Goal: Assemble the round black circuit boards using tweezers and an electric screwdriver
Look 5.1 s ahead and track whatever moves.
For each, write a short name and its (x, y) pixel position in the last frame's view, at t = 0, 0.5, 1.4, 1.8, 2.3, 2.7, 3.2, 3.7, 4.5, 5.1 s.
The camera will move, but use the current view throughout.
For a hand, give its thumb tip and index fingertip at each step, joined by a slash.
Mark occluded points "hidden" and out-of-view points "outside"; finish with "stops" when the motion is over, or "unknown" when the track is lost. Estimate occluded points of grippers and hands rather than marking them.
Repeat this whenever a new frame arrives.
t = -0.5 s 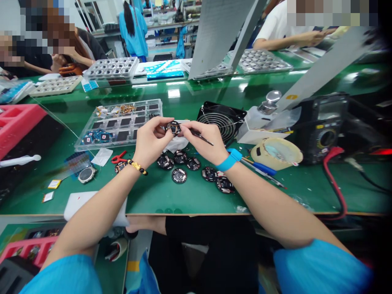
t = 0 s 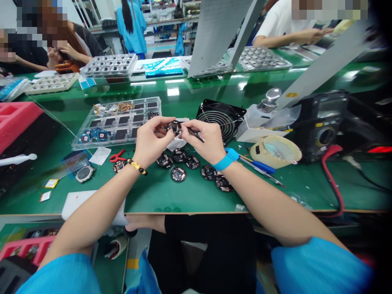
black metal tweezers: (195, 135) (203, 134) (202, 129) (200, 133) (199, 132) (197, 134) (195, 139) (196, 140) (203, 130) (199, 132)
right hand: (181, 129)/(178, 132) (181, 123)/(177, 131) (181, 126)/(181, 121) (182, 128)/(181, 125) (182, 131)/(182, 127) (182, 133)/(181, 130) (177, 136)/(178, 135) (176, 138)/(178, 137) (180, 127)/(184, 127) (182, 124)/(177, 125)

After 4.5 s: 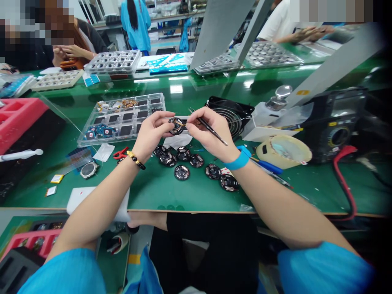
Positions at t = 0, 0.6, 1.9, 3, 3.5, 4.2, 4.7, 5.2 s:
black metal tweezers: (208, 127) (204, 129) (206, 135) (209, 134) (211, 130) (198, 143) (199, 145) (208, 130)
left hand: (173, 125)/(176, 116) (176, 125)/(177, 118) (180, 131)/(181, 123) (182, 130)/(182, 122) (180, 126)/(179, 119) stops
right hand: (184, 125)/(189, 125) (187, 121)/(181, 122) (188, 129)/(185, 131) (189, 128)/(186, 130) (186, 120)/(183, 126) (186, 129)/(182, 131) (184, 132)/(178, 134) (193, 116)/(185, 117)

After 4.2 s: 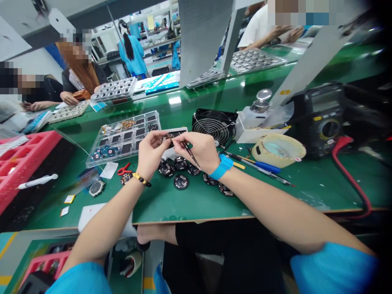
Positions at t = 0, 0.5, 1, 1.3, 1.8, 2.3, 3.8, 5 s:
black metal tweezers: (190, 154) (190, 156) (195, 141) (193, 141) (193, 142) (193, 143) (197, 142) (198, 139)
left hand: (172, 141)/(167, 134) (170, 141)/(168, 134) (171, 141)/(169, 133) (171, 142)/(170, 138) (168, 140)/(171, 132) (169, 140)/(173, 133) (172, 144)/(178, 135) (172, 141)/(175, 132)
right hand: (177, 142)/(174, 144) (175, 146)/(170, 148) (180, 131)/(174, 133) (175, 136)/(172, 139) (174, 137)/(170, 141) (174, 138)/(172, 144) (179, 142)/(178, 145) (174, 134)/(178, 142)

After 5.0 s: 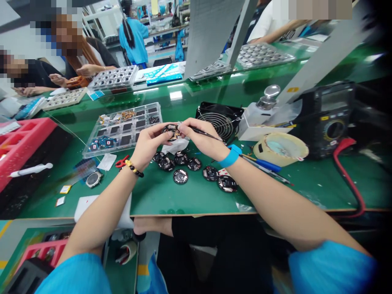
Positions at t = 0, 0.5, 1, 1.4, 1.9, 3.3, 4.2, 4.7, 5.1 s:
round black circuit board: (173, 132) (170, 132) (161, 127) (160, 127) (172, 133) (162, 182) stops
black metal tweezers: (202, 132) (195, 143) (192, 145) (189, 153) (217, 125) (202, 134) (205, 127) (186, 144) (186, 147)
small gold flex cable: (176, 133) (173, 134) (171, 134) (168, 140) (189, 117) (173, 132) hidden hidden hidden
left hand: (175, 134)/(178, 125) (170, 135)/(175, 127) (161, 126)/(155, 119) (159, 127)/(155, 118) (173, 136)/(172, 124) (171, 165)/(170, 166) (161, 129)/(156, 132) (171, 143)/(172, 145) (173, 143)/(171, 146)
right hand: (177, 127)/(180, 135) (178, 134)/(178, 139) (177, 137)/(177, 141) (174, 145)/(174, 150) (193, 109)/(194, 124) (174, 129)/(178, 138) (182, 116)/(174, 127) (174, 139)/(168, 139) (177, 140)/(170, 144)

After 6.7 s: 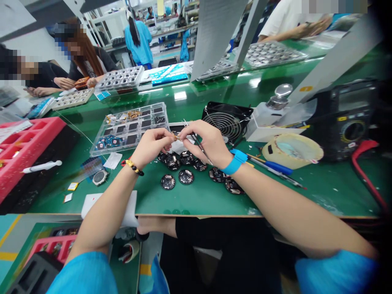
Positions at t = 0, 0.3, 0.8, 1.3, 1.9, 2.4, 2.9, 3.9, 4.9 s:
black metal tweezers: (198, 143) (200, 138) (200, 143) (196, 144) (208, 132) (215, 126) (213, 123) (213, 125) (208, 132)
small gold flex cable: (176, 136) (177, 135) (177, 137) (179, 137) (188, 122) (188, 121) (187, 122) (185, 125) (180, 130)
left hand: (175, 140)/(174, 143) (177, 138)/(175, 142) (178, 140)/(180, 141) (176, 140)/(178, 144) (170, 135)/(171, 139) (167, 123)/(171, 127) (173, 124)/(170, 131) (170, 127)/(172, 120) (180, 136)/(181, 133)
right hand: (186, 139)/(182, 142) (182, 137)/(182, 133) (179, 140)/(181, 136) (184, 138)/(181, 139) (192, 127)/(194, 126) (191, 122)/(196, 121) (190, 122)/(194, 122) (187, 124)/(191, 124) (182, 128)/(185, 128)

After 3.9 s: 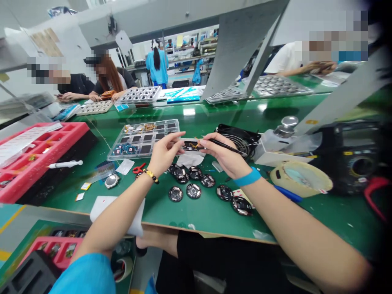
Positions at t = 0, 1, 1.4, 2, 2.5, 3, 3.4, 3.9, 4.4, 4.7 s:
black metal tweezers: (223, 145) (217, 150) (218, 149) (221, 146) (209, 151) (211, 155) (211, 153) (210, 154) (209, 157) (212, 155)
small gold flex cable: (197, 142) (192, 146) (173, 134) hidden hidden hidden hidden hidden hidden hidden
left hand: (183, 142)/(185, 136) (191, 152)/(192, 148) (170, 134)/(173, 134) (144, 120)/(143, 122) (148, 128)/(149, 124) (149, 120)/(147, 122) (145, 129)/(143, 128) (125, 140)/(129, 136) outside (29, 249)/(37, 244)
right hand: (199, 141)/(202, 141) (195, 145)/(197, 145) (197, 142)/(199, 143) (204, 139)/(202, 142) (196, 147)/(195, 150) (197, 147)/(195, 151) (197, 147)/(195, 150) (194, 148)/(193, 150) (192, 150)/(191, 152) (195, 147)/(194, 150)

